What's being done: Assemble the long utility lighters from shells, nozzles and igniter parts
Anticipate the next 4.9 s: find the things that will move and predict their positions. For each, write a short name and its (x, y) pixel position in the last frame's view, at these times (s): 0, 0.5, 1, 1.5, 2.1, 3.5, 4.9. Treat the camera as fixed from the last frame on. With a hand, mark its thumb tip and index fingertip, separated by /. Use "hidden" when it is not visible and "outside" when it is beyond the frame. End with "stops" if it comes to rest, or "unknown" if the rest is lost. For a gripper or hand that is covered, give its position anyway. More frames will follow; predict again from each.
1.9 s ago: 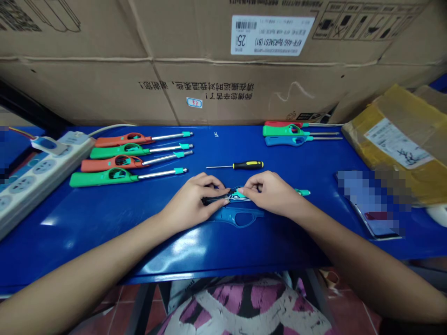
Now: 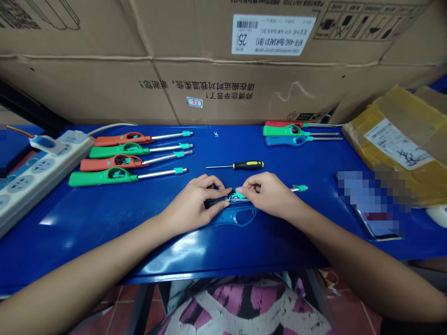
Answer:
left hand: (229, 203)/(236, 193) (226, 203)/(234, 191) (224, 199)/(232, 184) (224, 199)/(235, 183) (225, 199)/(239, 186) (224, 192)/(233, 185) (229, 198)/(228, 191)
right hand: (238, 189)/(252, 198) (237, 190)/(243, 198) (237, 190)/(241, 196) (239, 190)/(240, 196) (240, 192)/(244, 200) (242, 195)/(244, 200) (235, 200)/(232, 192)

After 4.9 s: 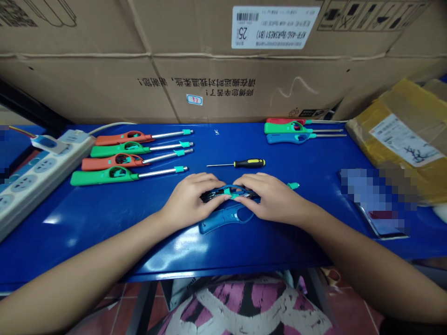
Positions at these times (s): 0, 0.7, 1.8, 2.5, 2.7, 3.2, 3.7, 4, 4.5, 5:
left hand: (230, 196)/(229, 189) (226, 186)/(225, 187) (227, 189)/(225, 192) (227, 191)/(226, 190) (228, 191)/(227, 190) (227, 192)/(227, 190) stops
right hand: (236, 198)/(233, 191) (239, 194)/(236, 188) (238, 193)/(239, 197) (237, 198)/(237, 193) (238, 197)/(234, 196) (236, 200)/(231, 198) (237, 197)/(232, 202) (238, 198)/(235, 204) (238, 198)/(234, 182) (236, 200)/(232, 187)

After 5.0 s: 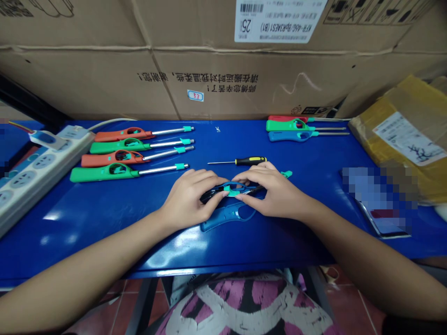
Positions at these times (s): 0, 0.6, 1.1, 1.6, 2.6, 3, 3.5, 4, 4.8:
blue long lighter body with igniter and nozzle: (231, 190) (232, 190) (231, 189) (231, 186) (227, 186) (226, 186) (228, 189) (238, 186) (238, 184)
left hand: (227, 193)/(230, 184) (227, 193)/(229, 184) (227, 192)/(230, 184) (228, 190)/(232, 183) (222, 185)/(227, 176) (223, 185)/(228, 177) (225, 188)/(230, 180) (216, 197)/(219, 191) (215, 186)/(219, 187)
right hand: (237, 198)/(233, 184) (236, 196)/(234, 190) (235, 194)/(234, 188) (236, 190)/(231, 182) (256, 183)/(251, 187) (256, 182)/(252, 188) (242, 185)/(244, 189) (256, 184)/(257, 187) (256, 184)/(258, 188)

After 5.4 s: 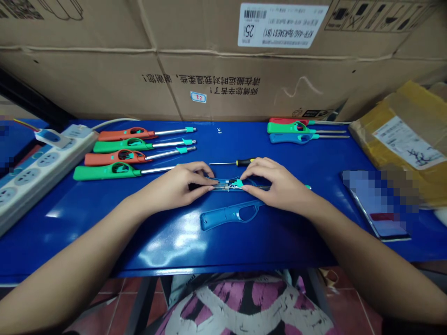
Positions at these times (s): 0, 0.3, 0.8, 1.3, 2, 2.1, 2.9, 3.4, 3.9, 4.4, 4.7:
left hand: (213, 188)/(222, 187) (213, 188)/(221, 188) (213, 189)/(222, 187) (213, 189)/(223, 187) (222, 193)/(235, 181) (222, 193)/(235, 181) (218, 194)/(240, 187) (220, 195)/(241, 190) stops
right hand: (245, 187)/(243, 183) (238, 187)/(238, 190) (240, 188)/(240, 192) (240, 188)/(240, 192) (246, 189)/(247, 187) (245, 191)/(247, 188) (250, 189)/(249, 188) stops

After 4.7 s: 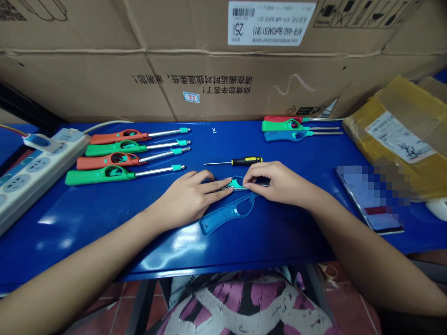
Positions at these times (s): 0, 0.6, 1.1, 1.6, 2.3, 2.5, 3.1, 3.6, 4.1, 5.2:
blue plastic lighter shell half: (228, 213) (228, 213) (228, 213) (228, 213) (228, 213) (228, 213) (228, 213) (232, 220) (227, 177) (226, 185)
left hand: (217, 197)/(234, 190) (217, 196)/(235, 190) (217, 197)/(235, 190) (216, 197)/(232, 189) (205, 187)/(217, 185) (206, 188)/(217, 187) (204, 188)/(218, 186) (219, 229)/(216, 219) (213, 179)/(216, 173) (208, 196)/(212, 184)
right hand: (246, 185)/(245, 190) (255, 184)/(252, 187) (248, 185)/(245, 185) (234, 188)/(234, 182) (234, 186)/(233, 184) (234, 186)/(233, 183) (234, 185)/(232, 183) (252, 188)/(252, 190) (245, 185)/(235, 163) (240, 191)/(236, 179)

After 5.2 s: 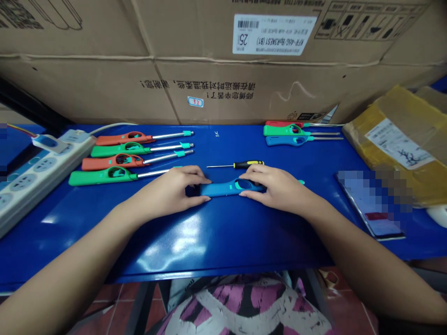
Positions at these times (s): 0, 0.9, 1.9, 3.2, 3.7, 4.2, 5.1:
left hand: (210, 198)/(214, 187) (214, 198)/(221, 186) (217, 200)/(222, 190) (217, 193)/(224, 186) (222, 196)/(225, 185) stops
right hand: (242, 194)/(237, 182) (242, 195)/(241, 183) (242, 197)/(240, 184) (244, 194)/(242, 189) (241, 194)/(243, 192) (243, 192)/(239, 190) (252, 194)/(248, 191)

